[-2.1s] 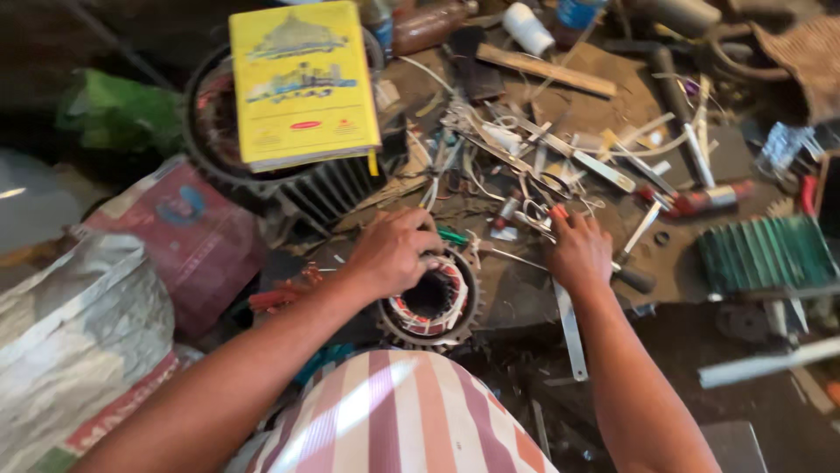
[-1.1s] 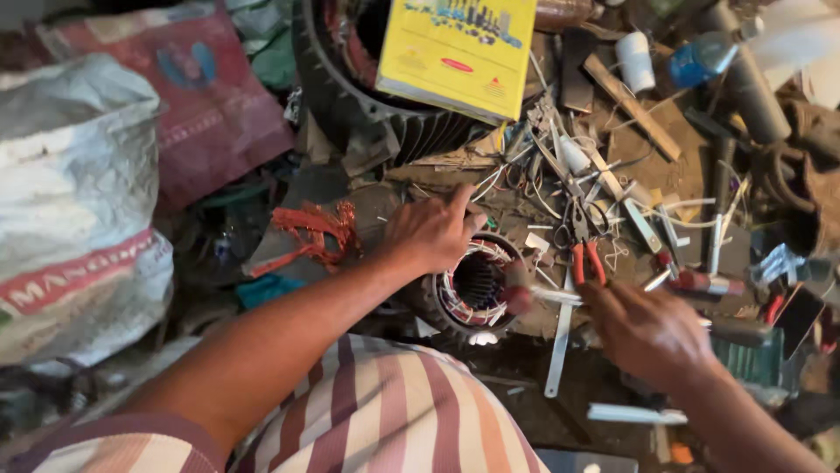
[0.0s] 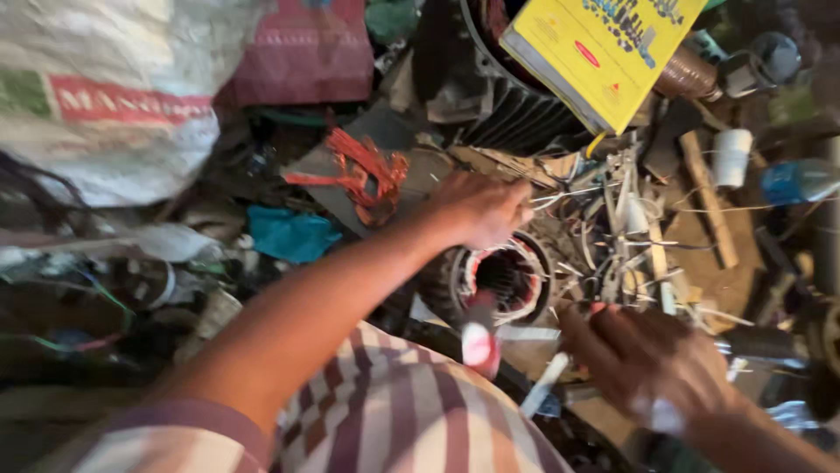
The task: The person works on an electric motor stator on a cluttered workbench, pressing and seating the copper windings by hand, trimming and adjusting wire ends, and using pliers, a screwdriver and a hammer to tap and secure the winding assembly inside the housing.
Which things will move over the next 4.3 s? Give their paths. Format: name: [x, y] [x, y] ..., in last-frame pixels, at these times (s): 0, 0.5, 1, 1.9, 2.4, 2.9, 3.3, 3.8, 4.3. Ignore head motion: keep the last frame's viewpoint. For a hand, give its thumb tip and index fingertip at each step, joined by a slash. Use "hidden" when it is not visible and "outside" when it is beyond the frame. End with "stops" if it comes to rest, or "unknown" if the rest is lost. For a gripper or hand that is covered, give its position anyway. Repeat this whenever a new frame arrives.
small motor stator with copper windings: [496, 280] [501, 281] [494, 282] [497, 283] [499, 285] [496, 288] [495, 292] [493, 299] [499, 303]
small red-tipped mallet with black grip: [591, 339] [590, 327] [595, 306] [680, 225] [591, 322] [647, 304] [585, 350] [556, 368] [667, 421]
left hand: [531, 210]/[518, 195] [535, 213]/[522, 199] [528, 213]/[516, 196] [526, 214]/[518, 210] [525, 212]/[518, 203] [525, 213]/[512, 209] [526, 213]/[518, 206] [523, 224]/[514, 217] [526, 230]/[515, 221]
right hand: [600, 347]/[570, 293] [605, 335]/[575, 297] [592, 321]/[568, 287] [648, 240]/[640, 187] [592, 335]/[566, 294] [618, 345]/[628, 321] [555, 386]/[573, 336] [537, 414]/[540, 352] [598, 427]/[618, 401]

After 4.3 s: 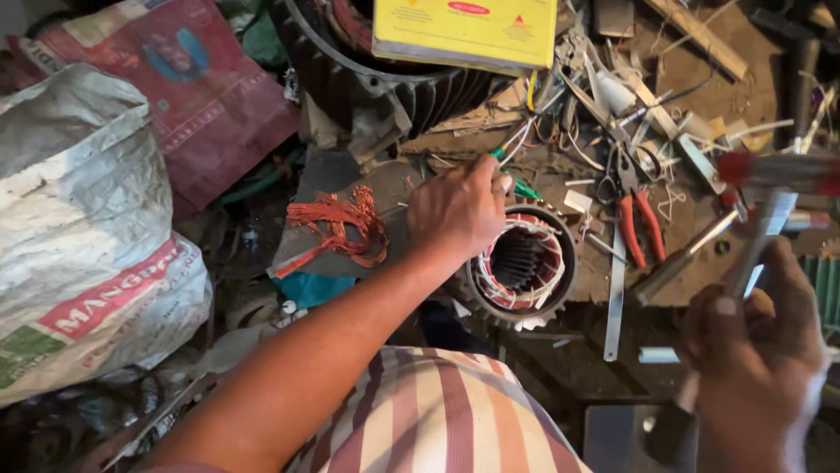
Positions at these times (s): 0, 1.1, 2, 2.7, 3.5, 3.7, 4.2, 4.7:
small motor stator with copper windings: [518, 263] [522, 267] [509, 257] [509, 250] [497, 253] [494, 250] [484, 250] [486, 247]
small red-tipped mallet with black grip: [738, 282] [574, 354] [537, 351] [626, 279] [604, 221] [610, 222] [612, 227] [644, 242]
left hand: [503, 181]/[489, 176] [511, 183]/[497, 177] [500, 177]/[486, 171] [495, 191]/[496, 160] [451, 249]/[453, 233] [455, 237]/[454, 226] [431, 245]/[437, 232] [454, 245]/[453, 235]
right hand: [672, 322]/[680, 286] [587, 371]/[589, 310] [537, 360]/[538, 311] [603, 292]/[624, 254] [574, 232]/[583, 213] [576, 236]/[586, 219] [583, 254]/[587, 240] [555, 280]/[554, 260]

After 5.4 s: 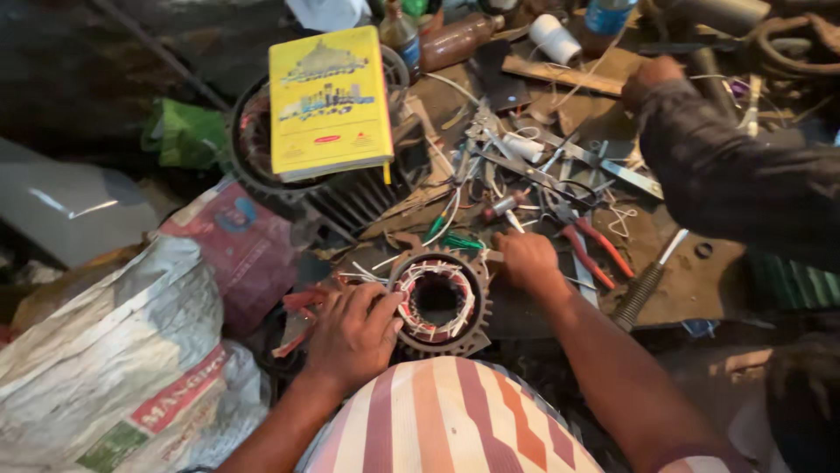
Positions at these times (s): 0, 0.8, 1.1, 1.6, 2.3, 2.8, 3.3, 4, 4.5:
long green-handled screwdriver: [499, 254] [557, 383] [530, 450] [513, 436] [485, 419] [476, 412] [480, 417] [489, 416] [502, 405]
left hand: [396, 324]/[397, 295] [454, 348]/[461, 313] [464, 326]/[471, 343] [464, 329]/[468, 334] [449, 385]/[458, 335] stops
right hand: [497, 252]/[497, 246] [541, 368]/[547, 368] [527, 449]/[533, 430] outside/[528, 439] [503, 456]/[492, 410] [491, 445]/[482, 406] [494, 448]/[486, 404] [504, 449]/[494, 404] [519, 441]/[504, 394]

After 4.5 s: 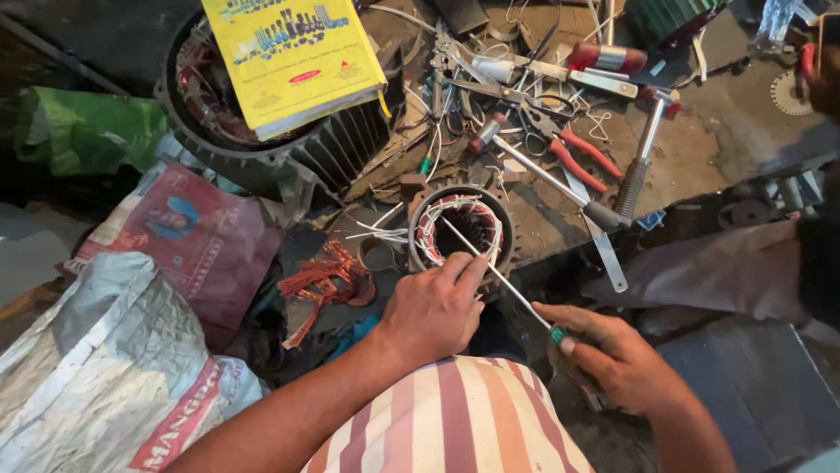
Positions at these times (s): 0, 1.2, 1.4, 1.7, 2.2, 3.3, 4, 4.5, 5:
long green-handled screwdriver: [541, 319] [546, 315] [542, 322] [540, 322] [540, 326] [544, 313] [567, 311] [582, 308] [567, 274]
left hand: [480, 312]/[484, 261] [477, 304]/[485, 261] [476, 305]/[484, 263] [477, 304]/[483, 262] [476, 305]/[482, 265] [473, 301]/[481, 262] [450, 294]/[450, 261] [498, 296]/[503, 249] [502, 291]/[496, 234]
right hand: [562, 348]/[534, 311] [570, 345]/[539, 310] [567, 353]/[538, 315] [563, 354]/[534, 320] [558, 357]/[530, 321] [563, 341]/[530, 307] [582, 342]/[564, 309] [604, 341]/[595, 301] [617, 305]/[585, 265]

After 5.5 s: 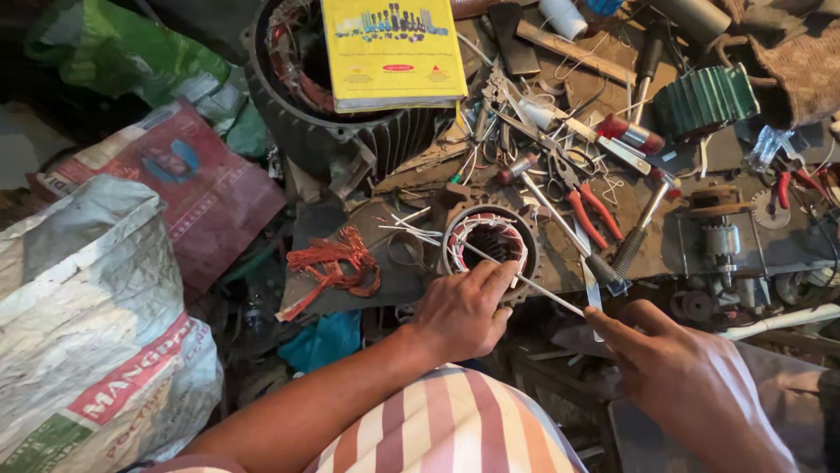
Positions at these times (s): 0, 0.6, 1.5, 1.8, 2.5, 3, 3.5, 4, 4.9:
small motor stator with copper windings: [487, 248] [490, 250] [472, 259] [477, 255] [481, 256] [480, 254] [482, 255] [478, 254] [477, 250]
small red-tipped mallet with black grip: [563, 225] [563, 225] [563, 225] [541, 218] [587, 211] [572, 246] [586, 257] [576, 275] [569, 233]
long green-handled screwdriver: [575, 310] [590, 334] [579, 145] [565, 131] stops
left hand: [508, 314]/[514, 262] [500, 320]/[515, 275] [470, 321]/[458, 273] [440, 273]/[407, 246] [429, 257]/[423, 232] [428, 252]/[426, 235] [432, 251]/[429, 235] [428, 248]/[426, 233] [425, 245]/[425, 233]
right hand: [620, 365]/[590, 312] [610, 365]/[603, 324] [573, 193]/[581, 172] [535, 237]/[543, 221] [610, 263]/[586, 227] [608, 264]/[567, 242] [632, 269]/[578, 243] [634, 279]/[567, 270] [618, 249]/[559, 244]

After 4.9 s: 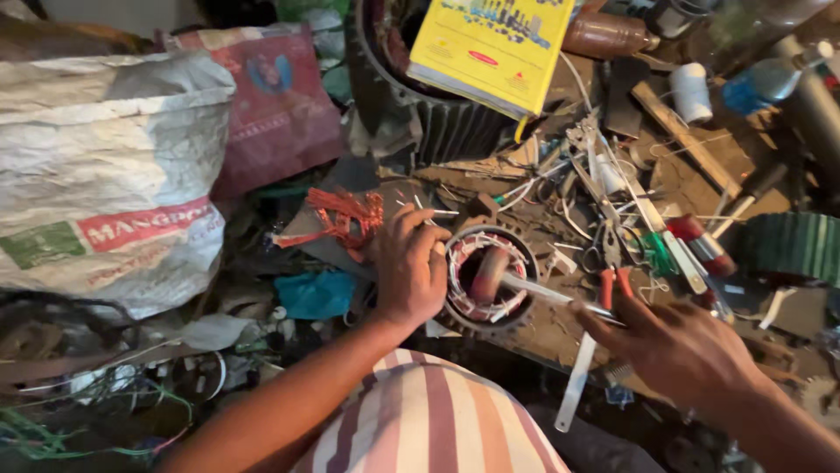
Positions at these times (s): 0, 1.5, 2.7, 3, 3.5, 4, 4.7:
small red-tipped mallet with black grip: [584, 307] [564, 292] stops
long green-handled screwdriver: [639, 210] [637, 223] [625, 286] [613, 283] [601, 281] [601, 136] [654, 233]
left hand: [439, 248]/[444, 236] [488, 351]/[461, 315] [478, 333]/[469, 323] [477, 333]/[466, 324] [480, 339]/[467, 325] [475, 331]/[469, 323] [477, 326]/[469, 316]
right hand: [631, 352]/[571, 315] [623, 274]/[650, 259] [721, 275]/[689, 261] [706, 264]/[662, 257] [714, 254]/[644, 263] [687, 102]/[601, 165] [727, 239]/[650, 256]

